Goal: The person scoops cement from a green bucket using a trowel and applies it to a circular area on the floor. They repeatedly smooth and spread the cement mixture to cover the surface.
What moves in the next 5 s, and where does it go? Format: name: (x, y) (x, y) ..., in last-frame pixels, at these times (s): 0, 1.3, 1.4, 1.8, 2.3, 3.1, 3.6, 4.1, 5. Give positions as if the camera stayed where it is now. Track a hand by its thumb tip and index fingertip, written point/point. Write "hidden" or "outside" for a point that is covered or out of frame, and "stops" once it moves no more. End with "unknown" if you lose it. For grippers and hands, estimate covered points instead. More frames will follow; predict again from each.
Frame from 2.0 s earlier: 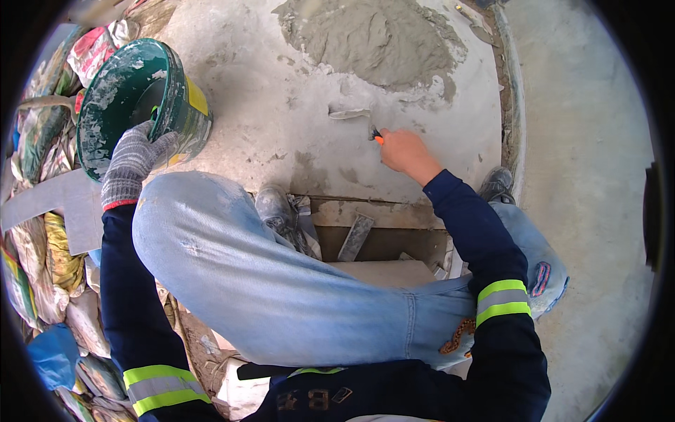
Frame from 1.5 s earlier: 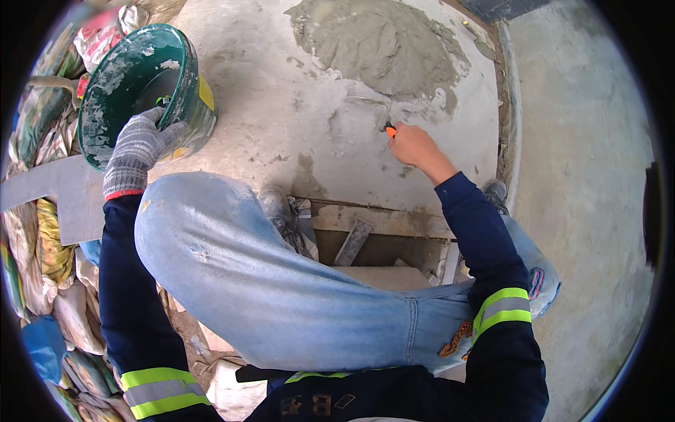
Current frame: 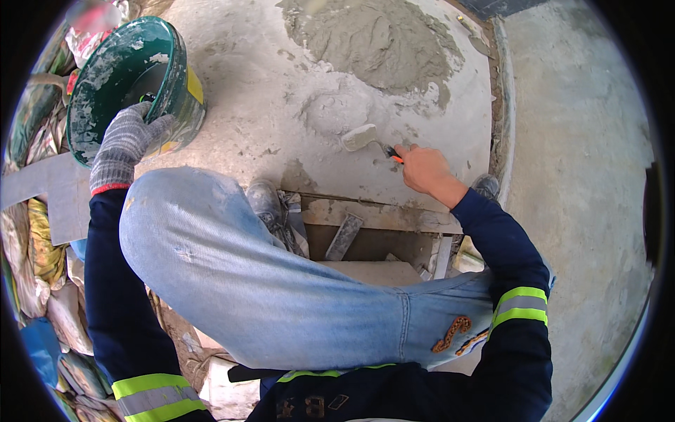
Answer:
trowel with orange and black handle: (376, 143) (390, 135) (389, 127) (349, 122) (370, 143) (359, 117) (401, 137) (384, 131) (386, 147)
right hand: (411, 169)/(403, 153) (403, 162)/(408, 167) (401, 157)/(406, 163) (351, 149)/(353, 150) (400, 169)/(394, 152) (396, 140)/(386, 122) (416, 164)/(419, 156) (400, 161)/(401, 153) (426, 165)/(412, 149)

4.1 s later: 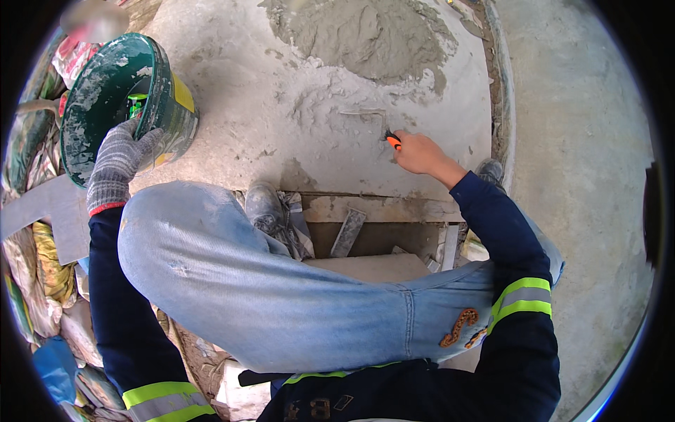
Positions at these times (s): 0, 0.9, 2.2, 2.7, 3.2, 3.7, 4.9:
trowel with orange and black handle: (380, 123) (383, 139) (392, 145) (354, 138) (404, 125) (443, 147) hidden
left hand: (158, 134)/(148, 127) (159, 132)/(144, 125) (156, 135)/(143, 129) (158, 129)/(141, 122) (158, 117)/(142, 108) (34, 176)/(56, 138) unknown
right hand: (398, 153)/(399, 144) (425, 154)/(410, 140) (415, 170)/(417, 166) (399, 158)/(384, 139) (423, 157)/(422, 144) (431, 169)/(442, 164) (553, 229)/(543, 206)

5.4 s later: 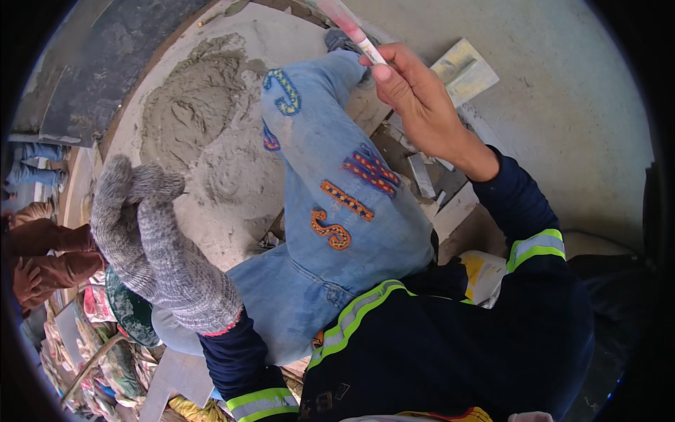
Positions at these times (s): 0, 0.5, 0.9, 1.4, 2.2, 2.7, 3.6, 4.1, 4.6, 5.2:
small green and black plastic cup: (149, 295) (149, 295) (149, 295) (149, 295) (149, 295) (151, 270) (164, 198) (256, 159) (259, 150) (152, 202)
slim pink and white pen-like tool: (353, 32) (441, 263) (432, 265) (430, 273) hidden hidden hidden hidden hidden hidden
left hand: (160, 204)/(142, 168) (419, 263)/(424, 251) (419, 267)/(420, 259) (418, 260)/(422, 247) (131, 332)/(127, 345) (148, 332)/(147, 341) (146, 335)/(149, 346) (150, 337)/(152, 348) (148, 330)/(148, 336) (146, 329)/(146, 341)
right hand: (373, 85)/(368, 71) (450, 273)/(451, 263) (424, 271)/(429, 252) (434, 286)/(432, 269) (196, 249)/(181, 239) (173, 298)/(175, 295) (162, 200)/(165, 194) (259, 154)/(260, 152) (260, 147)/(261, 143) (153, 203)/(153, 198)

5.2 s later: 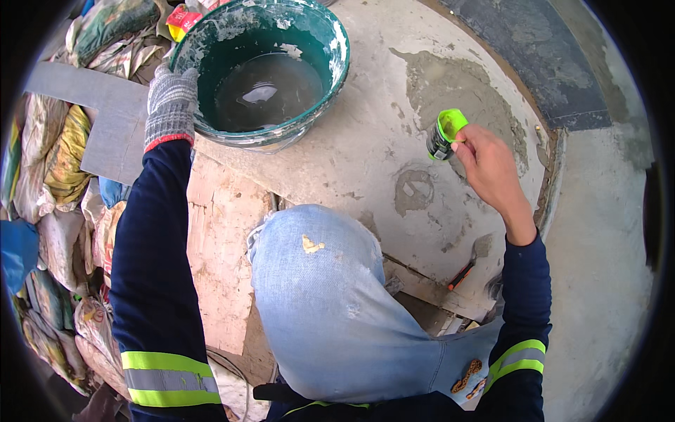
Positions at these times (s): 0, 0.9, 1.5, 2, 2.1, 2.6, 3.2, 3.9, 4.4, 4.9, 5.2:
small green and black plastic cup: (445, 133) (248, 72) (472, 206) (449, 225) (449, 223) (457, 219) (456, 219) (451, 103) (317, 83) (259, 50) (473, 108)
left hand: (190, 71)/(164, 69) (189, 74)/(169, 72) (178, 68)/(164, 69) (168, 71)/(153, 74) (166, 73)/(153, 74) (168, 68)/(157, 70) (170, 66)/(159, 67) (183, 72)/(164, 71) (191, 80)/(171, 77) (194, 78)/(178, 72) (176, 77)/(160, 72)
right hand: (455, 148)/(458, 145) (254, 70)/(254, 72) (475, 209)/(475, 207) (455, 236)/(455, 235) (455, 235)/(456, 234) (462, 226)/(462, 225) (463, 225)/(464, 224) (454, 131)/(459, 127) (271, 108)/(273, 108) (273, 58)/(281, 60) (474, 126)/(475, 126)

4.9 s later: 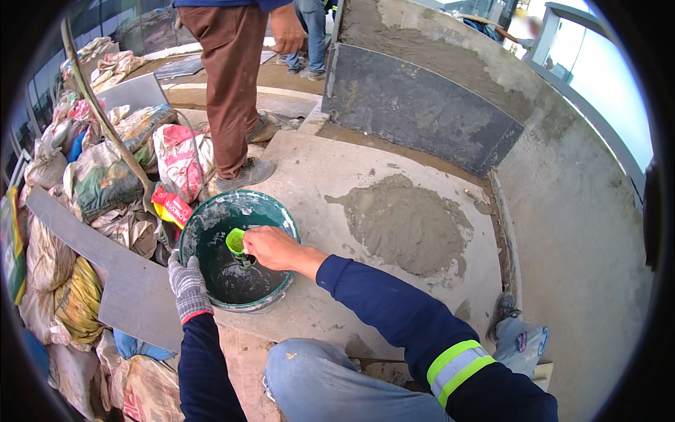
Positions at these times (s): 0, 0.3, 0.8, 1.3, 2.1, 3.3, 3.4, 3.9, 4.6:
trowel with orange and black handle: (456, 338) (456, 338) (456, 338) (456, 338) (456, 338) (456, 338) (456, 338) (462, 327) (432, 319)
small green and black plastic cup: (239, 246) (371, 245) (422, 310) (447, 304) (271, 240) hidden hidden hidden hidden
left hand: (191, 261)/(176, 255) (176, 259)/(161, 253) (172, 258)/(157, 252) (176, 260)/(161, 253) (180, 265)/(166, 259) (276, 260)/(252, 233) (276, 259)/(252, 234) (291, 257)/(266, 234) (281, 275)/(270, 242)
right hand: (250, 250)/(255, 249) (383, 254)/(385, 252) (430, 313)/(431, 313) (426, 309)/(428, 309) (277, 249)/(281, 248) (467, 301)/(460, 302) (477, 309)/(474, 311) (447, 348)/(455, 345) (446, 330)/(448, 320)

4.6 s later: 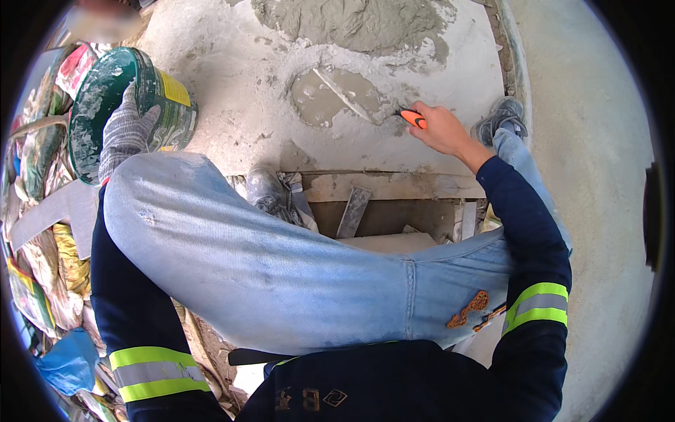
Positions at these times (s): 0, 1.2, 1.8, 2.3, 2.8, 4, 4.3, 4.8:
trowel with orange and black handle: (371, 110) (343, 171) (392, 94) (393, 115) (375, 107) (375, 96) (376, 105) (371, 97)
left hand: (158, 108)/(137, 83) (152, 113)/(129, 94) (160, 104)/(140, 89) (156, 106)/(137, 93) (156, 108)/(137, 94) (157, 108)/(143, 95) (157, 109)/(141, 97) (156, 112)/(139, 102)
right hand: (414, 131)/(417, 117) (376, 173)/(377, 166) (443, 126)/(433, 107) (445, 137)/(428, 121) (424, 128)/(410, 114) (417, 119)/(413, 111) (417, 124)/(415, 118) (407, 120)/(411, 119)

